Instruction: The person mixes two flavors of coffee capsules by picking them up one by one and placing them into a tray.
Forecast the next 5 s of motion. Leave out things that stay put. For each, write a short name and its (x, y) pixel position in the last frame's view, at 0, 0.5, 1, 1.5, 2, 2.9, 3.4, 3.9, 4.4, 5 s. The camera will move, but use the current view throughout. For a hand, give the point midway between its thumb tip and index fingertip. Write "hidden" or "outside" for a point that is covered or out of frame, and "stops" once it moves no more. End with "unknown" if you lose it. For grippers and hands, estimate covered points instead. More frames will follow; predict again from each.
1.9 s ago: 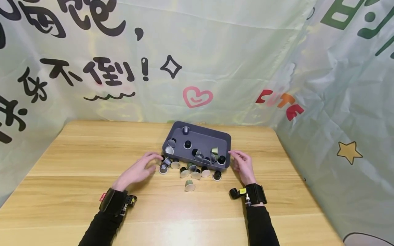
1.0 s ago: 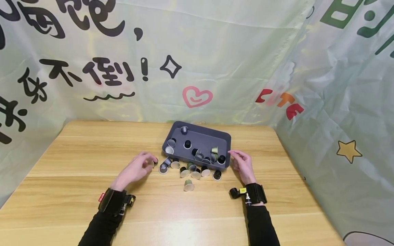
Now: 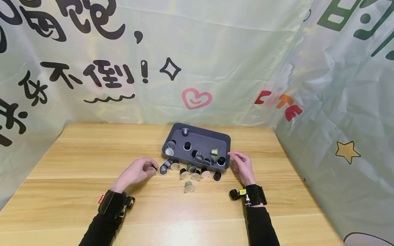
black coffee capsule: (150, 169) (152, 164) (152, 160) (151, 158) (156, 154) (177, 149) (186, 151) stops
left hand: (158, 171) (159, 167) (158, 162) (158, 159) (162, 155) (182, 150) (179, 149) (162, 152) (158, 154) (159, 156)
right hand: (233, 154) (233, 154) (233, 154) (232, 154) (232, 154) (232, 154) (232, 154) (231, 154) (226, 165) (224, 174)

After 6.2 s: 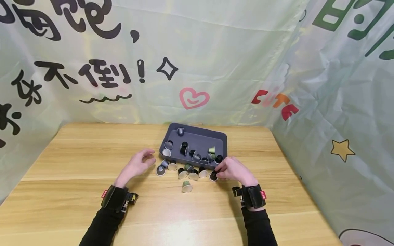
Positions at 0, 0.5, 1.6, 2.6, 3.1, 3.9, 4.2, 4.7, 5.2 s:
black coffee capsule: (214, 176) (213, 178) (211, 179) (211, 180) (211, 176) (211, 176) (211, 175) (209, 171) (210, 166)
right hand: (219, 175) (218, 177) (215, 180) (216, 181) (215, 178) (215, 178) (214, 178) (211, 173) (210, 167)

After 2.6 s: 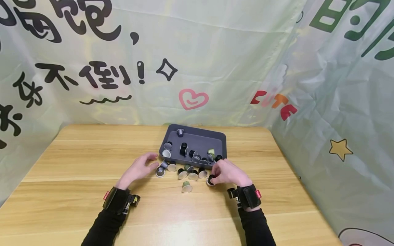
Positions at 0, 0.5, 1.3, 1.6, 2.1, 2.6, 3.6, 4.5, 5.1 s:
black coffee capsule: (211, 180) (211, 176) (210, 177) (210, 176) (209, 171) (209, 166) (210, 165) (207, 167) (210, 180)
left hand: (160, 160) (160, 161) (162, 163) (162, 163) (162, 163) (162, 163) (164, 165) (167, 167) (168, 165)
right hand: (215, 181) (215, 178) (215, 178) (214, 177) (210, 173) (210, 167) (209, 167) (204, 167) (206, 167)

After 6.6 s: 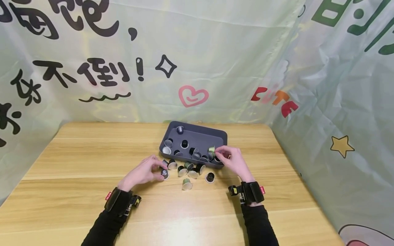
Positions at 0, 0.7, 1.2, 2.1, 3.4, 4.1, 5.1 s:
black coffee capsule: (210, 177) (210, 177) (210, 177) (210, 177) (208, 178) (207, 178) (208, 159)
gray coffee capsule: (164, 174) (165, 163) (171, 146) (178, 143) stops
left hand: (168, 176) (168, 165) (175, 147) (157, 150) (160, 153) stops
right hand: (219, 154) (218, 155) (216, 157) (216, 173) (210, 179) (209, 179) (209, 159)

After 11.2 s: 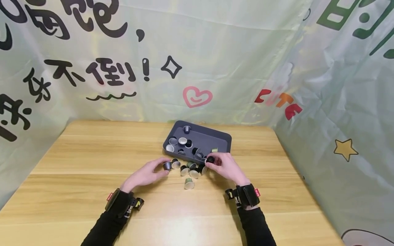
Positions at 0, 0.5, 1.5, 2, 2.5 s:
black coffee capsule: (210, 161) (213, 157) (208, 149) stops
blue-gray coffee capsule: (167, 166) (167, 169) (164, 174) (165, 164) (169, 151)
left hand: (172, 167) (172, 171) (168, 177) (170, 167) (176, 153)
right hand: (209, 163) (212, 158) (230, 149) (235, 153) (237, 155)

